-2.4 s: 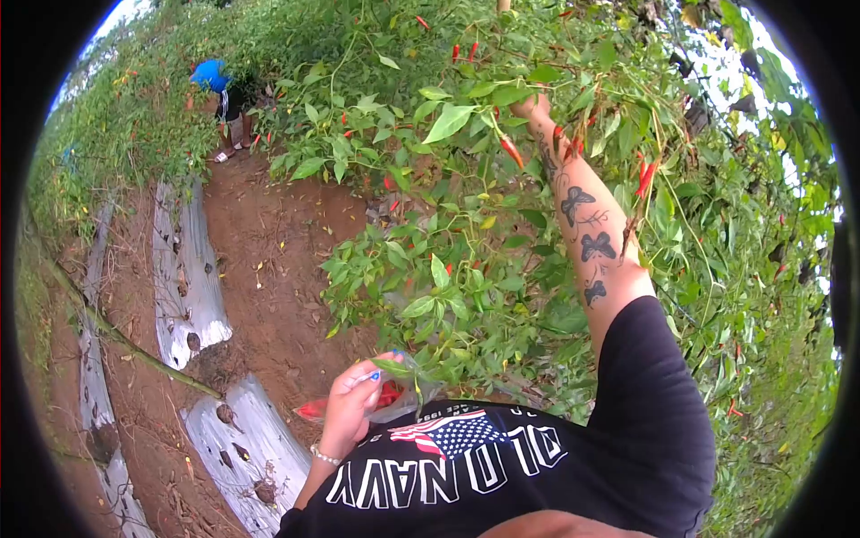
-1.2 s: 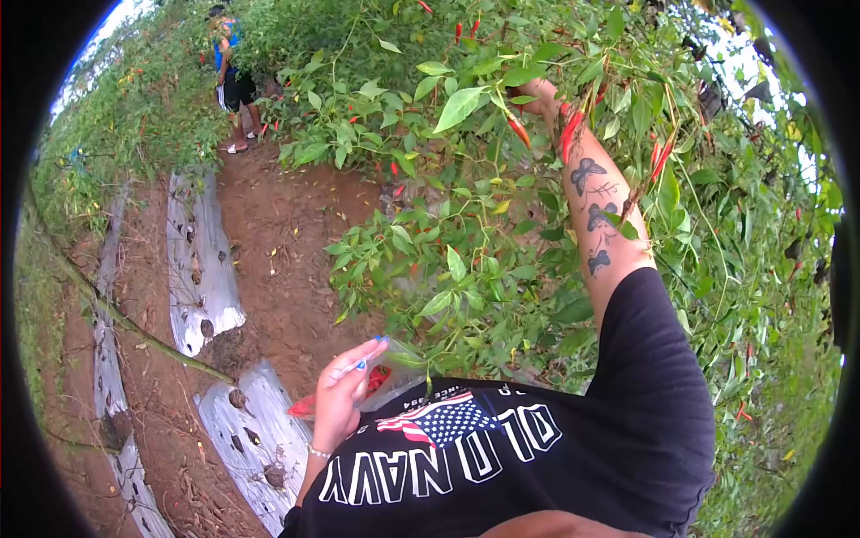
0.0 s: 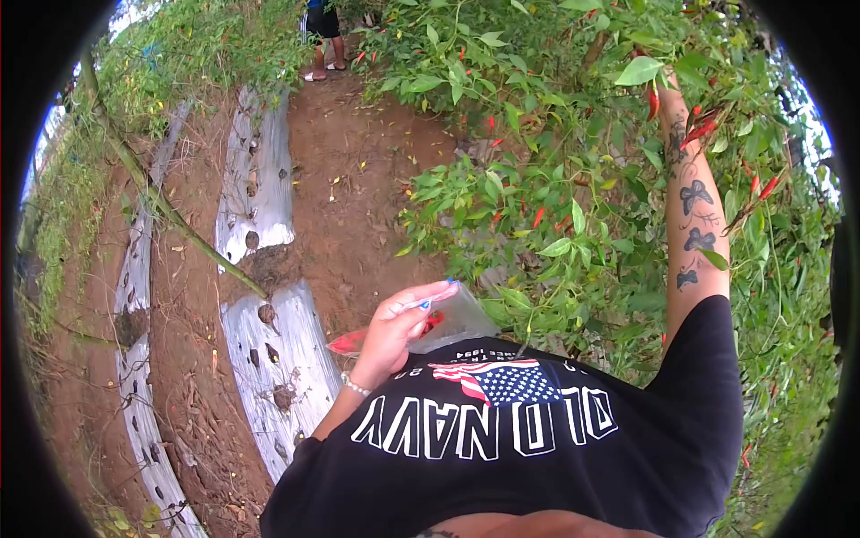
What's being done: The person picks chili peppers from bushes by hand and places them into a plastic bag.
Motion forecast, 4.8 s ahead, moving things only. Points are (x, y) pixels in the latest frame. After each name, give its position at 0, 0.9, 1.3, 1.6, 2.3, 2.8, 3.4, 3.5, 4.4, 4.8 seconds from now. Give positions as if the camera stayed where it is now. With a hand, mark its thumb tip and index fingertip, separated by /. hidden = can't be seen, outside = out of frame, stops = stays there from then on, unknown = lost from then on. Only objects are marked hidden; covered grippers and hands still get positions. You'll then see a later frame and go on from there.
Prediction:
clear plastic bag of chilies: (437, 323) (410, 309) (379, 316) (383, 320) (507, 386) (573, 507) (587, 524) (585, 517) (581, 511) (581, 526)
red chili pepper: hidden (432, 320) (387, 319) hidden hidden hidden hidden hidden hidden hidden
left hand: (428, 311)/(443, 288) (395, 311)/(394, 270) (344, 289)/(350, 266) (352, 295)/(358, 285) (488, 369)/(490, 370) (572, 501)/(571, 497) (594, 508)/(591, 512) (587, 501)/(584, 507) (579, 503)/(573, 507) (582, 522)/(577, 524)
right hand: (648, 54)/(638, 51) (416, 306)/(406, 309) (395, 327)/(393, 313) (393, 350)/(394, 348) (506, 417)/(510, 405) (567, 524)/(570, 517) outside outside/(724, 532) outside outside

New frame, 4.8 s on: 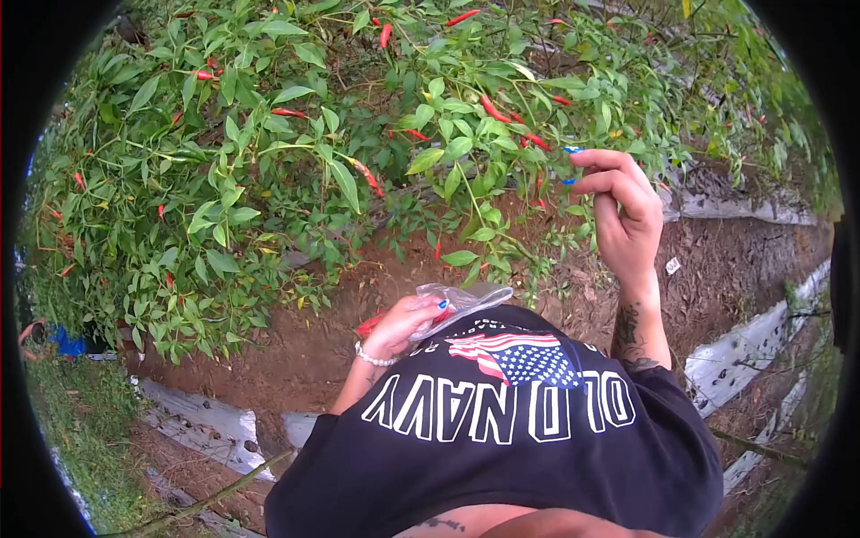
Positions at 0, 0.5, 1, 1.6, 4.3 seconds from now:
red chili pepper: (493, 109) (498, 97) (503, 85) hidden hidden
right hand: (602, 193)/(583, 184) (488, 102)/(486, 87) (493, 67)/(485, 75) (483, 79)/(478, 74) unknown

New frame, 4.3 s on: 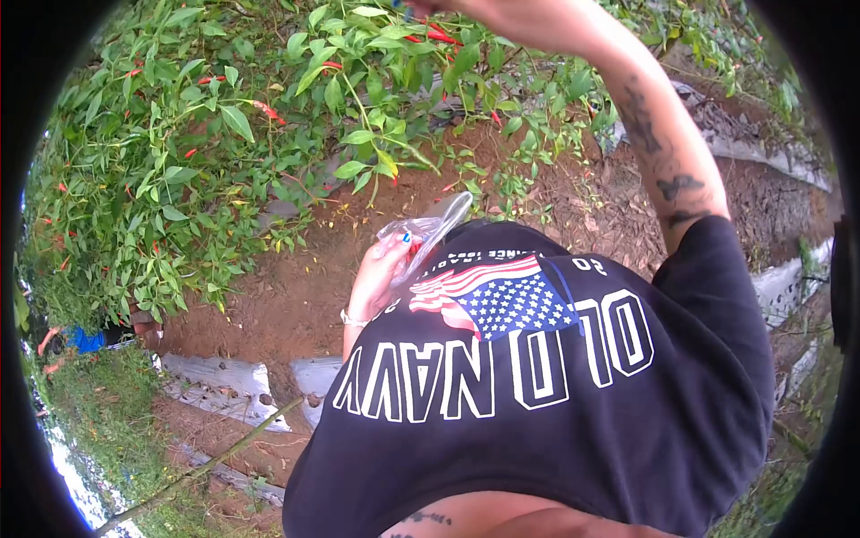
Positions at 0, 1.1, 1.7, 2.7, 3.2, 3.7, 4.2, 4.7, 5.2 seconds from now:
clear plastic bag of chilies: hidden (380, 260) (404, 241) (432, 230) (431, 225) (436, 219) (426, 208) (415, 215) (396, 221)
small red chili pepper: (395, 179) (385, 169) (429, 173) hidden hidden hidden hidden hidden hidden

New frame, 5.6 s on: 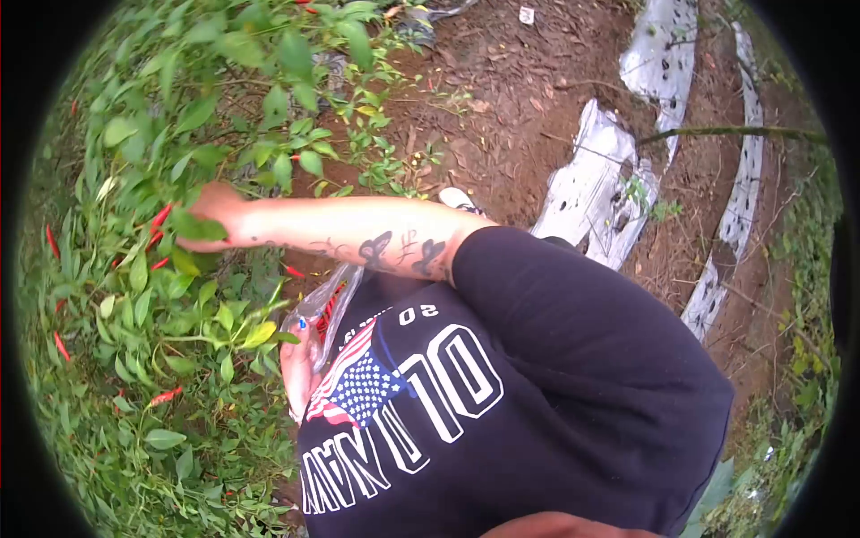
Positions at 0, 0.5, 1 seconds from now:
clear plastic bag of chilies: (327, 309) (318, 313) (309, 317)
right hand: (184, 246)/(190, 226) (185, 249)/(189, 247) (181, 258)/(183, 255)

